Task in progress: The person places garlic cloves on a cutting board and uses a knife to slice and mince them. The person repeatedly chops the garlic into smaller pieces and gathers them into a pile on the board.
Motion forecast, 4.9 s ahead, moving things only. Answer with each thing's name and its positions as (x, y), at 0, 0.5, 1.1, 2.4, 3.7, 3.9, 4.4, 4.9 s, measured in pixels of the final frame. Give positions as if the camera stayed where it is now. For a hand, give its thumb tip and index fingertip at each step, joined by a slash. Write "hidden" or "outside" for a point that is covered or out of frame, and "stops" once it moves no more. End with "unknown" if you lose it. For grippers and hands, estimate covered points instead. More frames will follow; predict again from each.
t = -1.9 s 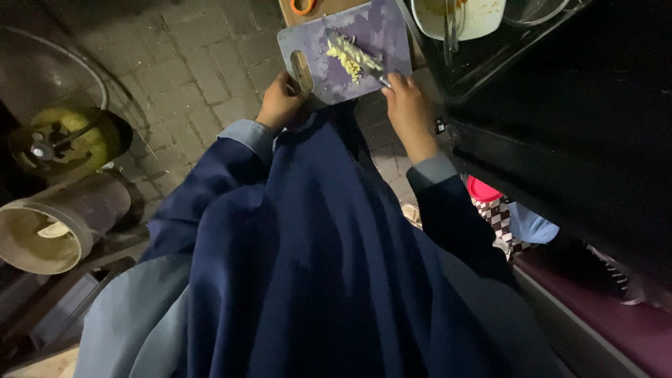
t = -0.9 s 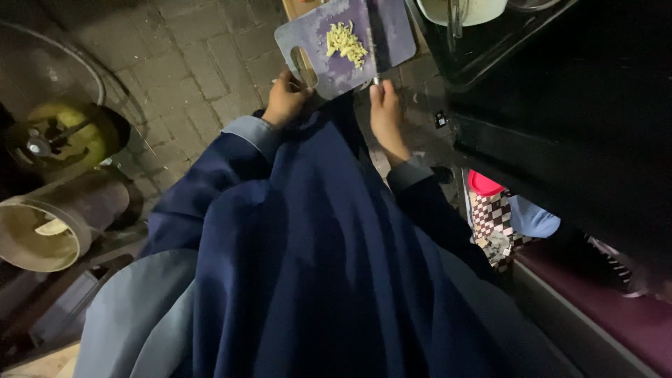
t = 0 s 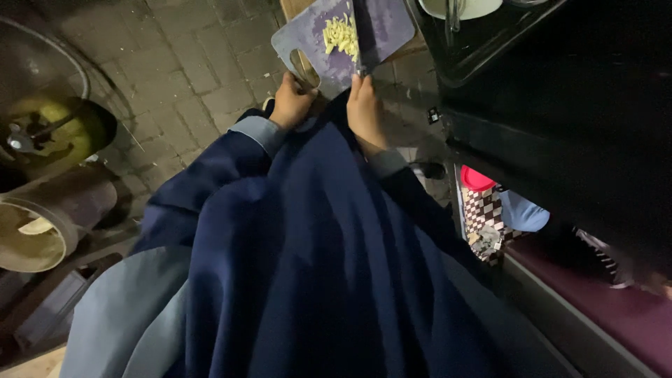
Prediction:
purple cutting board: (343, 36) (348, 41) (354, 42) (353, 45) (356, 51) (357, 49) stops
kitchen knife: (356, 44) (357, 43) (356, 46) (354, 45) (355, 53) (353, 61) stops
pile of chopped garlic: (340, 37) (343, 41) (350, 44) (349, 49) (353, 56) (353, 55) (351, 53) (356, 52)
left hand: (315, 89)/(300, 82) (320, 93)/(304, 83) (328, 96)/(312, 88) (327, 103)/(311, 94) (329, 105)/(314, 95) (328, 106)/(313, 97) (325, 103)/(310, 94) (327, 102)/(305, 89)
right hand: (356, 74)/(358, 81) (358, 73)/(361, 81) (351, 80)/(358, 88) (357, 78)/(364, 82) (353, 90)/(363, 90) (348, 99)/(358, 98) stops

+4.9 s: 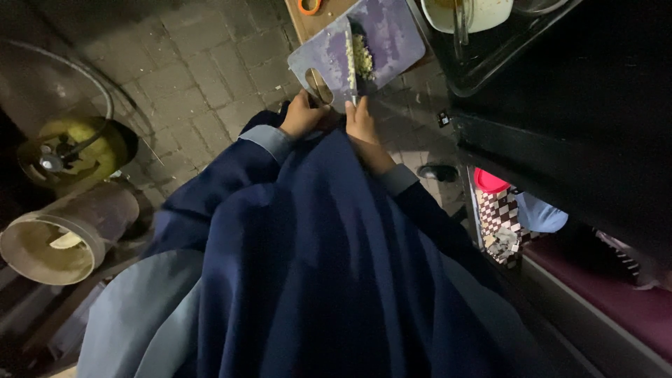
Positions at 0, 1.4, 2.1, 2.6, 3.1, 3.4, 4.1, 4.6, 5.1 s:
purple cutting board: (356, 50) (335, 58) (340, 52) stops
kitchen knife: (352, 67) (354, 67) (328, 80) (384, 48) (365, 58) (361, 53) (352, 60) (362, 55) (360, 59)
pile of chopped garlic: (359, 57) (337, 67) (346, 60) (346, 60) (346, 60) (349, 60) (346, 62) (349, 57) (348, 56)
left hand: (331, 108)/(310, 95) (286, 88)/(281, 81) (292, 81)/(284, 74) (294, 83)/(288, 76) (300, 89)/(289, 77) stops
right hand: (348, 103)/(362, 98) (371, 95)/(376, 93) (344, 109)/(352, 111) (387, 79)/(391, 81) (378, 85)/(378, 100) (371, 82)/(371, 94) (359, 88)/(366, 90) (373, 80)/(382, 79) (365, 87)/(378, 84)

